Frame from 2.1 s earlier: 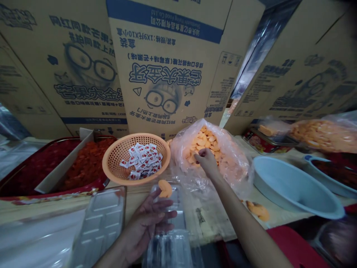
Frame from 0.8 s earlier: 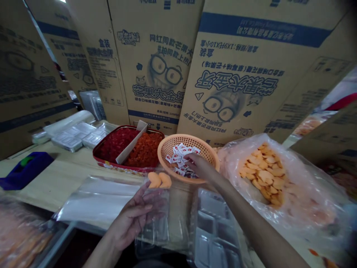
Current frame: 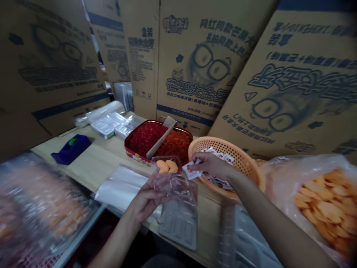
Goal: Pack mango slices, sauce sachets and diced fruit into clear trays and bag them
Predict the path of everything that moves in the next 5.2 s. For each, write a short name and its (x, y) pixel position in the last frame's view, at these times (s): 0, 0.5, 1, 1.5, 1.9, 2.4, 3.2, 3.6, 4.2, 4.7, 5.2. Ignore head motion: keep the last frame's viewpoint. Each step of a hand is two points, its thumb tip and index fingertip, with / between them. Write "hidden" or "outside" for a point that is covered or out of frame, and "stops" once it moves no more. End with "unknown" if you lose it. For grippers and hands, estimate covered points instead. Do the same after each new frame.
clear compartment tray: (169, 184) (168, 198) (151, 186) (140, 182) (124, 176) (126, 163) (124, 158) stops
mango slice: (172, 166) (163, 165) (153, 163) (140, 161) (123, 159) (122, 150) (122, 146) stops
mango slice: (162, 166) (153, 166) (144, 166) (130, 165) (112, 162) (114, 152) (114, 148) stops
pair of white sauce sachets: (192, 170) (162, 187) (151, 179) (139, 179) (123, 174) (125, 160) (123, 156) stops
orange diced fruit pieces: hidden hidden hidden hidden hidden hidden (134, 157) (123, 162) (126, 164) stops
left hand: (161, 195)/(160, 167) (158, 201)/(161, 174) (143, 196)/(143, 167) (126, 194)/(126, 167) (113, 187)/(111, 165) (119, 171)/(116, 154) (118, 166)/(118, 150) (117, 165)/(118, 151) (115, 164)/(116, 150) stops
right hand: (189, 167)/(190, 167) (160, 178)/(157, 180) (159, 172)/(153, 169) (163, 155)/(159, 152) (171, 143)/(170, 138) (175, 146)/(171, 145) (137, 157)/(136, 155) (125, 158)/(126, 155) (143, 140)/(141, 140) (150, 141)/(150, 139) (149, 136)/(149, 138)

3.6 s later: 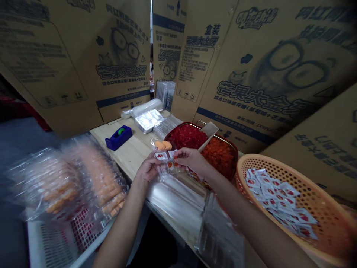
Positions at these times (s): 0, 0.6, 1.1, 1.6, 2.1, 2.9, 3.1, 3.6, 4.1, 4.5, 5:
clear compartment tray: (167, 158) (167, 158) (167, 158) (167, 158) (165, 158) (164, 159) (162, 162) (166, 178) (169, 202) (175, 206) (187, 221)
clear tray lid: (220, 234) (220, 234) (220, 234) (220, 234) (220, 234) (220, 234) (220, 234) (220, 234) (220, 234) (226, 241) (187, 216)
mango slice: (167, 145) (165, 145) (165, 145) (165, 144) (165, 144) (164, 146) (162, 147) (169, 159) (175, 176) (180, 181) hidden
mango slice: (160, 145) (158, 145) (158, 145) (158, 145) (157, 145) (157, 147) (153, 148) (160, 159) (165, 176) (170, 180) hidden
pair of white sauce sachets: (167, 156) (166, 154) (166, 155) (166, 154) (166, 155) (164, 156) (162, 158) (166, 173) (170, 194) (175, 199) (183, 212)
orange diced fruit pieces: (172, 163) (169, 164) (169, 164) (169, 164) (164, 165) (161, 169) (165, 168) (166, 187) (170, 213) (175, 218) (188, 236)
red diced fruit pieces: hidden hidden hidden hidden (170, 168) (166, 174) (165, 175) (166, 196) (168, 225) (173, 230) (186, 250)
left hand: (161, 163)/(163, 150) (159, 161)/(160, 148) (159, 160)/(159, 146) (159, 160)/(160, 148) (160, 160)/(160, 149) (158, 160)/(160, 148) (154, 163)/(155, 149) (155, 179)/(157, 160) (159, 202)/(160, 177) (164, 201)/(166, 181) (177, 206)/(179, 189)
right hand: (174, 160)/(175, 157) (186, 143)/(183, 142) (189, 145)/(189, 143) (191, 140)/(190, 141) (173, 164)/(170, 165) unknown

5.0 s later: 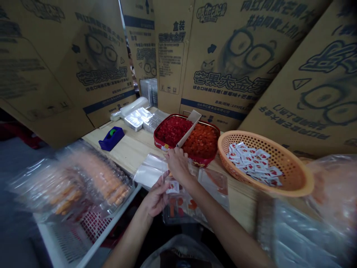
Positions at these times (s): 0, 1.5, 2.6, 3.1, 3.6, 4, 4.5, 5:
clear compartment tray: (180, 192) (228, 193) (240, 200) (263, 170) (253, 144) (247, 146) (245, 145) (231, 151)
clear tray lid: (180, 190) (226, 193) (236, 198) (263, 170) (257, 144) (250, 146) (248, 145) (232, 151)
clear plastic bag: (153, 175) (153, 175) (153, 175) (165, 173) (164, 179) (163, 184) (161, 187) (163, 192)
mango slice: hidden (245, 173) (263, 180) (300, 169) (296, 145) (285, 146) (282, 143) (263, 145)
mango slice: hidden (231, 165) (249, 172) (287, 157) (286, 132) (276, 133) (275, 131) (253, 135)
pair of white sauce sachets: (175, 186) (229, 188) (242, 190) (265, 169) (257, 143) (248, 145) (246, 143) (231, 151)
orange diced fruit pieces: (181, 203) (222, 203) (235, 205) (244, 174) (232, 147) (225, 150) (223, 150) (216, 160)
red diced fruit pieces: (180, 212) (217, 209) (229, 209) (234, 173) (225, 148) (217, 151) (214, 158) (210, 165)
left hand: (169, 181)/(170, 170) (178, 165)/(178, 163) (185, 165)/(187, 163) (187, 157)/(183, 161) (193, 178)/(183, 173) (192, 181)/(183, 177) (191, 183)/(184, 180) (183, 170)/(177, 171)
right hand: (166, 154)/(168, 154) (242, 183)/(239, 179) (260, 188)/(253, 181) (286, 173)/(284, 167) (284, 147)/(274, 139) (276, 149)/(268, 142) (269, 150)/(269, 143) (249, 153)/(251, 145)

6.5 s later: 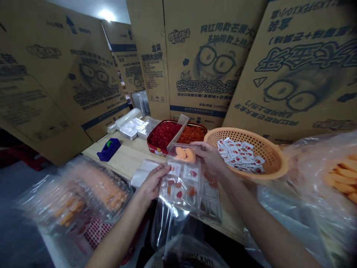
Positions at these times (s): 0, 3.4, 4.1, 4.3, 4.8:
clear compartment tray: hidden (301, 232) (302, 227) (298, 226) (305, 225)
left hand: (171, 167)/(172, 166) (252, 210)/(236, 188) (310, 217)/(287, 202) (314, 218)/(293, 202) (333, 231)/(312, 207)
right hand: (193, 148)/(192, 143) (313, 195)/(300, 188) (348, 198)/(333, 193) outside (315, 188)/(308, 186)

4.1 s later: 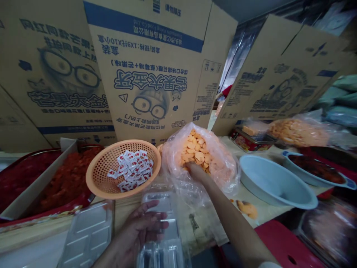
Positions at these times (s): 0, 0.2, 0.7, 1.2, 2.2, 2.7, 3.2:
clear compartment tray: (159, 226) (157, 228) (158, 224) (154, 218) (104, 244) (46, 258) (17, 267)
mango slice: hidden hidden (169, 197) (162, 193) (115, 210) (57, 218) (20, 233)
mango slice: hidden hidden hidden hidden (100, 215) (34, 234) outside
left hand: (158, 216)/(156, 203) (161, 214)/(159, 200) (167, 219)/(166, 197) (155, 225)/(160, 199) (101, 253)/(107, 222) outside/(43, 241) outside/(3, 256)
right hand: (189, 170)/(185, 169) (192, 163)/(190, 165) (163, 182)/(161, 182) (195, 156)/(197, 154) (123, 204)/(116, 207) (109, 173)/(109, 172) (112, 172)/(111, 174)

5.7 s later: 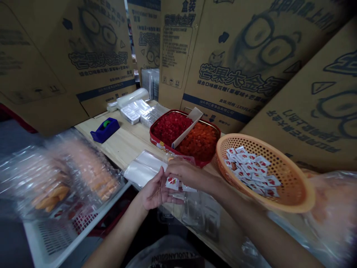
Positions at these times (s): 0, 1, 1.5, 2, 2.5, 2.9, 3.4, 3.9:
clear compartment tray: (180, 187) (154, 170) (155, 165) (154, 162) (154, 162) (153, 160) stops
mango slice: hidden (153, 153) (153, 149) (151, 147) stops
mango slice: hidden (143, 155) (145, 151) (143, 150) (142, 150) stops
pair of white sauce sachets: hidden (152, 168) (153, 162) (153, 160) (152, 159) (152, 158) (151, 158) (149, 157)
orange diced fruit pieces: hidden hidden hidden (164, 168) (164, 168) (145, 174) (145, 171) (152, 169)
left hand: (162, 169)/(179, 174) (137, 161)/(149, 161) (138, 156)/(151, 155) (137, 154)/(151, 154) (137, 154)/(150, 153) (138, 154)/(151, 153) (136, 154)/(149, 152) (135, 153)/(149, 152)

